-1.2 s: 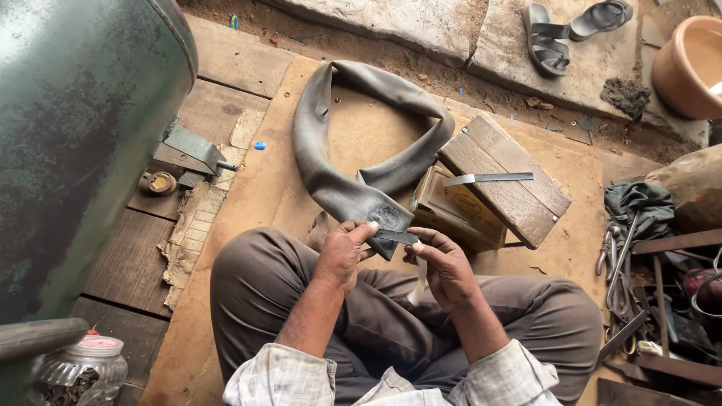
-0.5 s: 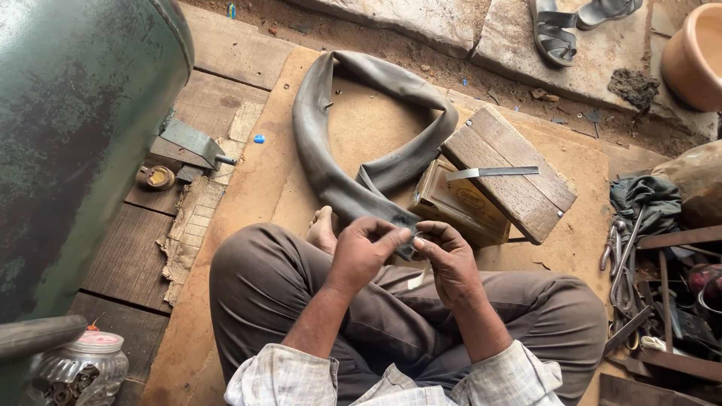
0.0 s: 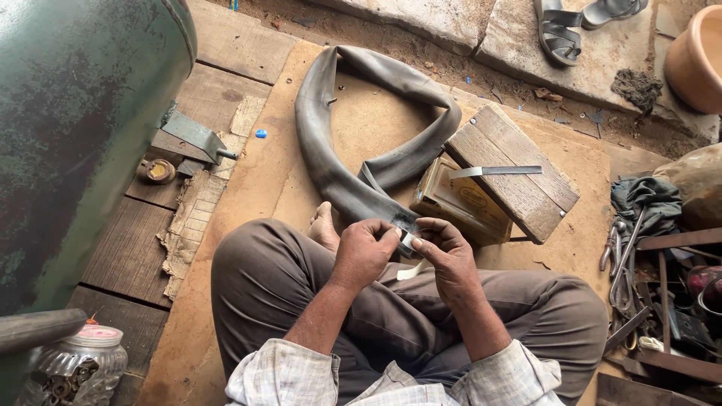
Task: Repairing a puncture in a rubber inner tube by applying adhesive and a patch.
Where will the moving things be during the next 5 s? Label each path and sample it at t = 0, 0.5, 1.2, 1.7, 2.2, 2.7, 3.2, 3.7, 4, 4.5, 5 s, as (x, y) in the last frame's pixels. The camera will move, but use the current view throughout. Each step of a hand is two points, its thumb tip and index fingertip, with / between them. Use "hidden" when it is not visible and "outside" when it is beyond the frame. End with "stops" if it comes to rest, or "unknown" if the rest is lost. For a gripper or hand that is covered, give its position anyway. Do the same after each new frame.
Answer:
grey rubber inner tube: (323, 166) (323, 166) (323, 166) (323, 166) (323, 166) (314, 166) (296, 139) (278, 143) (266, 117) (292, 154) (298, 158)
black rubber patch: (403, 239) (383, 221) (357, 213) (389, 227) (395, 238) (438, 220) (428, 228) (415, 227) (412, 226) (409, 228) (400, 233)
white backing strip: (417, 262) (421, 250) (491, 252) (569, 207) stops
left hand: (399, 231)/(399, 235) (367, 211)/(370, 217) (338, 209)/(346, 210) (377, 218)/(384, 219) (375, 224)/(386, 229) (369, 233)/(366, 237) (304, 172)/(314, 165) (281, 170)/(292, 162) (250, 142)/(260, 133) (307, 192)/(316, 186) (329, 205)/(345, 201)
right hand: (417, 241)/(419, 222) (426, 240)/(432, 223) (518, 244)/(517, 231) (463, 230)/(466, 218) (411, 244)/(420, 235) (448, 225)/(446, 219) (440, 232)/(434, 227) (426, 227)/(421, 222) (426, 229)/(421, 224) (421, 231)/(417, 227) (412, 234)/(408, 230)

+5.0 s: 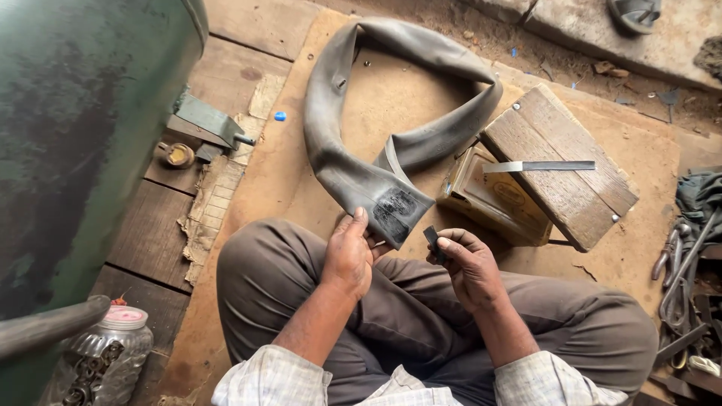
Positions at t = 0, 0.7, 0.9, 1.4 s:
grey rubber inner tube: (328, 158) (362, 129) stops
black rubber patch: (432, 239) (429, 234) (438, 241) (429, 224)
left hand: (358, 208)/(375, 204) (420, 230)/(410, 213) (433, 237)/(431, 232) (423, 219)/(421, 215)
right hand: (444, 242)/(440, 236) (442, 236)/(438, 230) (451, 241)/(447, 233) (699, 345)/(705, 341)

